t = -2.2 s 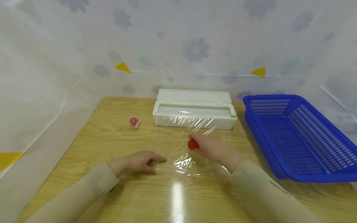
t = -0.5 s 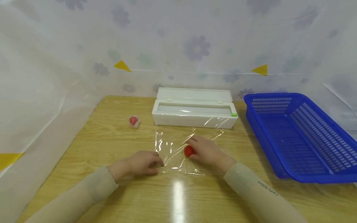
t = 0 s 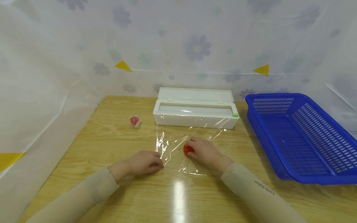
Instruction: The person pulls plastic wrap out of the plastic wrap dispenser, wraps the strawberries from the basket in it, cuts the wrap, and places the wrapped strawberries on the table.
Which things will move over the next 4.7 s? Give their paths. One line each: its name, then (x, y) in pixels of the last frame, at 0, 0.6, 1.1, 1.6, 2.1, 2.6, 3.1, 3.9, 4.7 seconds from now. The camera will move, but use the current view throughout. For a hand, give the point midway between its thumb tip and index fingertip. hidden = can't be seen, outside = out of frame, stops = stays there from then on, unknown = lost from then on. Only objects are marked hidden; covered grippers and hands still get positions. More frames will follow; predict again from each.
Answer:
sheet of clear plastic wrap: (190, 146) (190, 146) (190, 146) (190, 146) (190, 145) (191, 141) (192, 138) (192, 135) (192, 134)
left hand: (163, 168) (165, 168) (165, 168) (164, 169) (163, 167) (163, 162) (163, 149) (169, 136) (170, 142)
right hand: (188, 152) (190, 153) (190, 151) (190, 151) (220, 174) (225, 165) (227, 151) (220, 144) (218, 146)

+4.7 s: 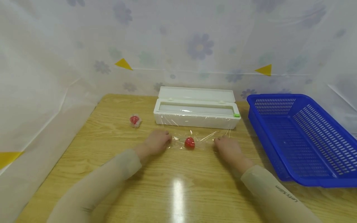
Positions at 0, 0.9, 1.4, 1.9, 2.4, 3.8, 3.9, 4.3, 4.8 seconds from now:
red strawberry: (190, 143) (190, 144) (191, 143) (191, 144) (190, 144) (192, 134) (191, 133) stops
sheet of clear plastic wrap: (193, 134) (194, 134) (194, 134) (194, 133) (194, 133) (193, 126) stops
left hand: (170, 142) (185, 142) (186, 144) (185, 144) (185, 142) (184, 134) (184, 133) stops
right hand: (219, 146) (198, 149) (201, 147) (200, 148) (202, 148) (201, 135) (201, 135) (203, 129) (201, 133)

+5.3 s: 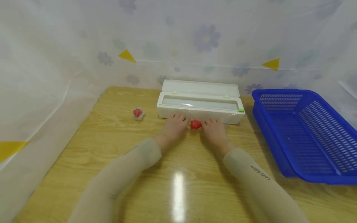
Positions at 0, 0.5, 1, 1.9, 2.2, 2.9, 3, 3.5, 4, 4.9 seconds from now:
sheet of clear plastic wrap: (196, 120) (196, 119) (195, 119) (196, 120) (197, 121) (196, 121) (197, 121) (200, 122) (200, 122) (187, 125)
left hand: (190, 124) (189, 123) (188, 123) (188, 125) (187, 125) (187, 126) (187, 125) (184, 124) (178, 122) (204, 107)
right hand: (205, 127) (205, 128) (204, 126) (213, 127) (214, 128) (214, 127) (215, 126) (238, 123) stops

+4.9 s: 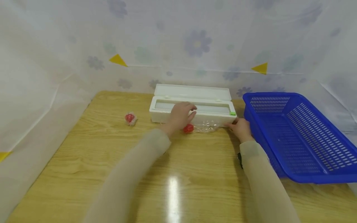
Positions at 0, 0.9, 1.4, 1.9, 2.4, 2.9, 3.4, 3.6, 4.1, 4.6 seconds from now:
green slide cutter of the dispenser: (233, 113) (233, 113) (233, 114) (231, 114) (231, 114) (216, 113) (196, 112) (192, 111) (171, 109) (171, 109)
left hand: (197, 111) (232, 113) (233, 114) (231, 114) (230, 114) (216, 113) (198, 111) (193, 111) (171, 110) (171, 110)

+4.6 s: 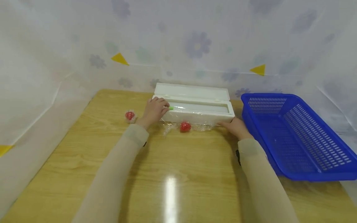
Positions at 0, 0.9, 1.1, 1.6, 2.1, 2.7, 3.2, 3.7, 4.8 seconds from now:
red strawberry: (185, 127) (185, 127) (185, 127) (185, 127) (185, 127) (194, 129) (194, 129) (194, 128) (197, 127)
sheet of clear plastic wrap: (190, 126) (190, 126) (190, 126) (190, 126) (191, 126) (193, 131) (194, 131) (194, 129) (200, 128)
green slide cutter of the dispenser: (171, 108) (153, 107) stops
left hand: (171, 108) (153, 106) (153, 106) (163, 110) (163, 117) (171, 135) (173, 131) (188, 127) (193, 126)
right hand: (225, 122) (226, 124) (226, 124) (230, 113) (225, 121) (223, 129) (223, 132) (210, 126) (206, 128)

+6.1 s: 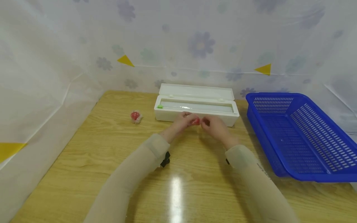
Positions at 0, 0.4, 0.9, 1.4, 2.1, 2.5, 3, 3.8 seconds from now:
red strawberry: (196, 121) (196, 118) (201, 118) (200, 121) (198, 121) (198, 121) (198, 125) (194, 129)
sheet of clear plastic wrap: (197, 121) (196, 119) (200, 123) (200, 123) (198, 122) (198, 123) (198, 125) (194, 130)
left hand: (198, 116) (198, 112) (201, 114) (202, 120) (200, 118) (201, 119) (196, 120) (196, 125)
right hand: (203, 124) (205, 117) (207, 115) (204, 117) (202, 116) (203, 116) (202, 122) (203, 126)

